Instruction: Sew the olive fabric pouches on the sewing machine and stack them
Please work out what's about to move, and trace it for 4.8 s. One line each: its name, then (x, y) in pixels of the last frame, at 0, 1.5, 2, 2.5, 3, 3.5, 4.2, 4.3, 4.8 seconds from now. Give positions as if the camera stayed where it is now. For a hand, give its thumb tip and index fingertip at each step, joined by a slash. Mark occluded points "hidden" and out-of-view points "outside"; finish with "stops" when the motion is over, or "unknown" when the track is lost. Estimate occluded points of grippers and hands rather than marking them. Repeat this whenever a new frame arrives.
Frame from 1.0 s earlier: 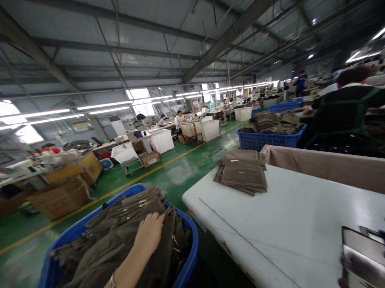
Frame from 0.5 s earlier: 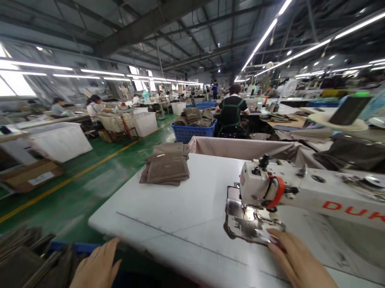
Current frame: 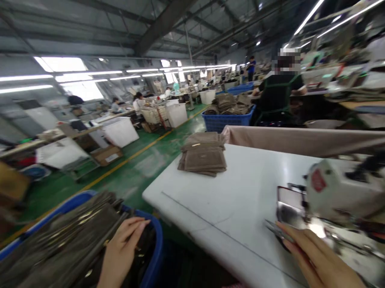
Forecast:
pink thread snips: (279, 230) hidden hidden outside stops
olive fabric zipper pouch: (205, 159) (205, 159) (209, 159) (252, 231) (258, 246) outside outside outside (267, 213)
left hand: (142, 226)/(147, 224) (191, 179)/(197, 174) (201, 163)/(204, 161) (238, 231)/(240, 221) (258, 243)/(263, 241) (313, 273)/(302, 259) (314, 269)/(296, 264) (308, 267)/(293, 264) (287, 201)/(286, 199)

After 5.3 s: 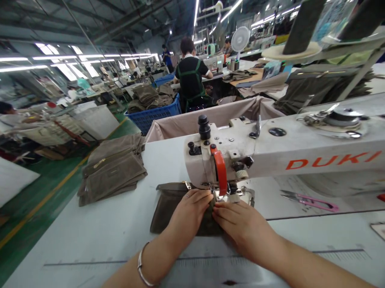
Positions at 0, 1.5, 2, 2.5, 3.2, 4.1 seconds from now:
olive fabric zipper pouch: (183, 210) (184, 206) (183, 201) (187, 198) (182, 195) (180, 192)
left hand: (208, 204)/(215, 197) (201, 216)/(215, 207) (210, 216)/(220, 209) (212, 220)/(219, 216) (204, 212)/(212, 205) (206, 202)/(211, 201)
right hand: (222, 223)/(212, 217) (230, 239)/(219, 234) (229, 229)/(223, 229) (232, 227)/(222, 225) (301, 214)/(289, 196) (227, 204)/(218, 199)

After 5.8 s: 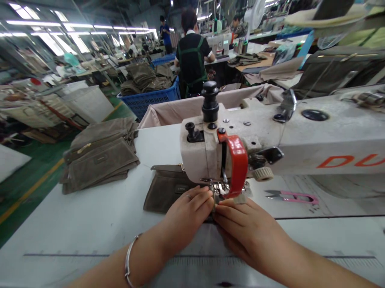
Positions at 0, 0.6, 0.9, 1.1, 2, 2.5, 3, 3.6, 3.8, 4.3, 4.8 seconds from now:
olive fabric zipper pouch: (177, 190) (176, 187) (178, 187) (177, 186) (178, 186) (177, 186) (177, 175) (176, 174) (183, 232) (193, 245) (196, 234)
left hand: (207, 210)/(216, 201) (209, 212)/(217, 206) (209, 209)/(216, 205) (209, 210)/(215, 206) (211, 208)/(216, 207) (210, 210)/(215, 206) (209, 196)/(214, 194) (205, 187)/(211, 186) (203, 198)/(210, 193) (202, 201)/(214, 200) (187, 211)/(181, 195)
right hand: (225, 227)/(212, 221) (226, 221)/(216, 214) (228, 221)/(217, 214) (229, 220)/(218, 214) (229, 221)/(216, 210) (231, 224)/(216, 213) (226, 212)/(215, 198) (224, 209)/(215, 196) (227, 211)/(217, 204) (230, 222)/(211, 208) (232, 222)/(215, 213)

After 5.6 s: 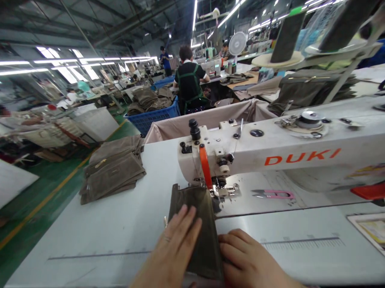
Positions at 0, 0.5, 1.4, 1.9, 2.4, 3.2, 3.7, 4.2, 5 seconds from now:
olive fabric zipper pouch: (194, 228) (192, 226) (193, 221) (192, 218) (190, 199) (185, 173) (183, 173) (175, 189) (179, 210)
left hand: (181, 257)/(193, 221) (197, 260)/(213, 238) (206, 257)/(216, 254) (209, 259)/(216, 256) (207, 235)/(215, 230) (206, 195)/(209, 195) (203, 192)/(208, 190) (206, 219)/(203, 203) (210, 228)/(216, 217)
right hand: (221, 264)/(223, 269) (227, 274)/(223, 279) (233, 274)/(224, 272) (228, 268)/(219, 259) (224, 240)/(213, 232) (221, 207)/(212, 198) (220, 206)/(213, 198) (223, 207)/(214, 204) (224, 214)/(211, 211)

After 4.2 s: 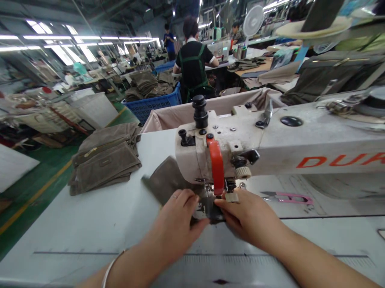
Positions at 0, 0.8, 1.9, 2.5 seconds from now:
olive fabric zipper pouch: (173, 184) (176, 208) (177, 188) (174, 178)
left hand: (206, 219)/(203, 201) (211, 231)/(218, 218) (210, 208)/(213, 204) (208, 194)/(211, 193)
right hand: (227, 208)/(216, 204) (227, 216)/(213, 212) (223, 208)/(216, 204) (222, 196)/(217, 196)

